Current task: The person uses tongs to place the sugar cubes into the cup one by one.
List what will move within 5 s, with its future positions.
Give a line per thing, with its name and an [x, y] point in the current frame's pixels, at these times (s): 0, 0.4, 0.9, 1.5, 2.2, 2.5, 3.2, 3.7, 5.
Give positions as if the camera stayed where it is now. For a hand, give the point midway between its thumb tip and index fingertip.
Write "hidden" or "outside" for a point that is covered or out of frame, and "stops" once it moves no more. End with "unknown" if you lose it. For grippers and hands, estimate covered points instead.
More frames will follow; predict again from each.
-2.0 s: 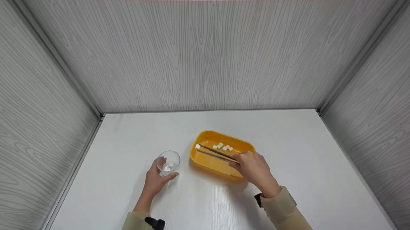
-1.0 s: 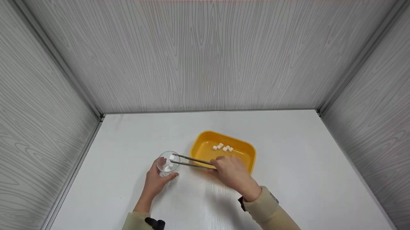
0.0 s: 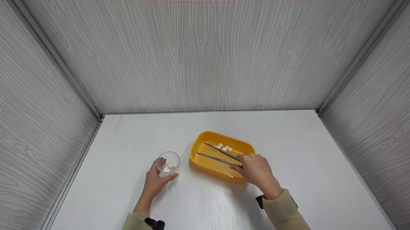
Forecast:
metal tongs: [220, 155] [226, 154] [229, 155] [228, 155] [228, 155] [228, 155] [228, 154] [229, 154] [225, 154]

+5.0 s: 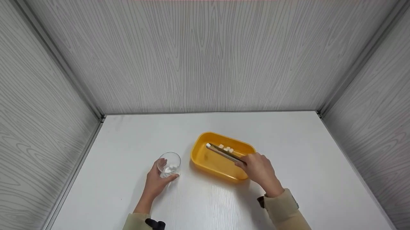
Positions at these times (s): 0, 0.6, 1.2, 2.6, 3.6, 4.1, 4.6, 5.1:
metal tongs: [226, 155] [208, 159] [197, 162] [230, 157] stops
white sugar cube: [208, 145] [187, 151] [176, 155] hidden hidden hidden hidden hidden
right hand: [235, 162] [221, 168] [211, 169] [239, 164] [244, 163] [241, 163] stops

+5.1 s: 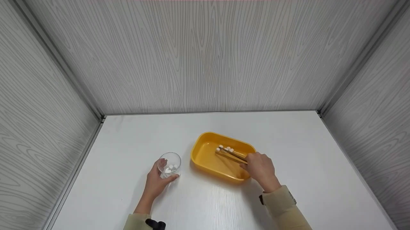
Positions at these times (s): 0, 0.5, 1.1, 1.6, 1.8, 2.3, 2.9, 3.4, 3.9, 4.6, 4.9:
metal tongs: [233, 156] [233, 155] [233, 155] [232, 155] [232, 155] [226, 155] [209, 158] [197, 165] [207, 160] [223, 156] [229, 156]
white sugar cube: [218, 149] [218, 149] [218, 148] [217, 148] [216, 147] [208, 145] [187, 149] [176, 158] hidden hidden hidden
right hand: [240, 163] [241, 163] [240, 162] [240, 162] [240, 163] [236, 164] [222, 168] [212, 172] [220, 169] [235, 165] [239, 164]

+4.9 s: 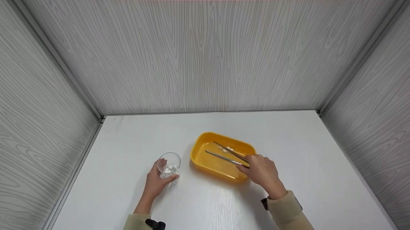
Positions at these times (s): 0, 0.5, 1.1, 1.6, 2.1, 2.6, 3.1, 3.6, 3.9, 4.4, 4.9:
metal tongs: [229, 156] [235, 155] [235, 153] [235, 153] [234, 152] [234, 152] [234, 152] [233, 152] [232, 152] [225, 152] [212, 156]
white sugar cube: [220, 147] [220, 147] [220, 147] [220, 147] [220, 146] [221, 146] [221, 146] [219, 145] [217, 145] [207, 143] [191, 147]
right hand: [238, 163] [246, 162] [244, 159] [243, 158] [244, 159] [243, 158] [243, 158] [243, 159] [241, 159] [234, 160] [223, 165]

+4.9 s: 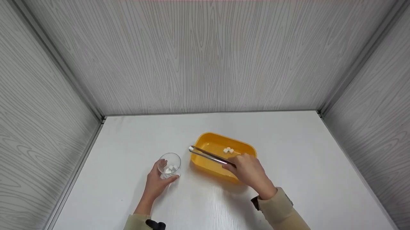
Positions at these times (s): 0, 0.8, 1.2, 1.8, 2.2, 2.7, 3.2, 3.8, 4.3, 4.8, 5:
metal tongs: [212, 157] [197, 162] [210, 155] [229, 154] [236, 155] [239, 158] stops
right hand: [224, 166] [210, 170] [223, 165] [239, 162] [245, 164] stops

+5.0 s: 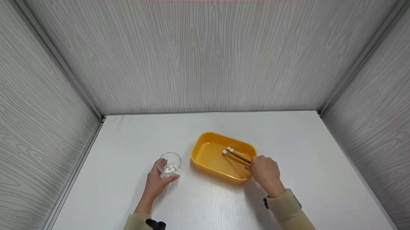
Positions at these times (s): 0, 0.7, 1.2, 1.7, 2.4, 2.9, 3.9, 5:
metal tongs: [238, 158] [238, 157] [235, 155] [230, 155] [205, 161] [196, 164] [214, 156] [239, 157]
white sugar cube: [224, 151] [223, 150] [219, 148] [212, 146] [186, 153] [176, 157] hidden hidden
right hand: [247, 165] [246, 165] [243, 163] [237, 162] [217, 170] [209, 172] [225, 166] [248, 165]

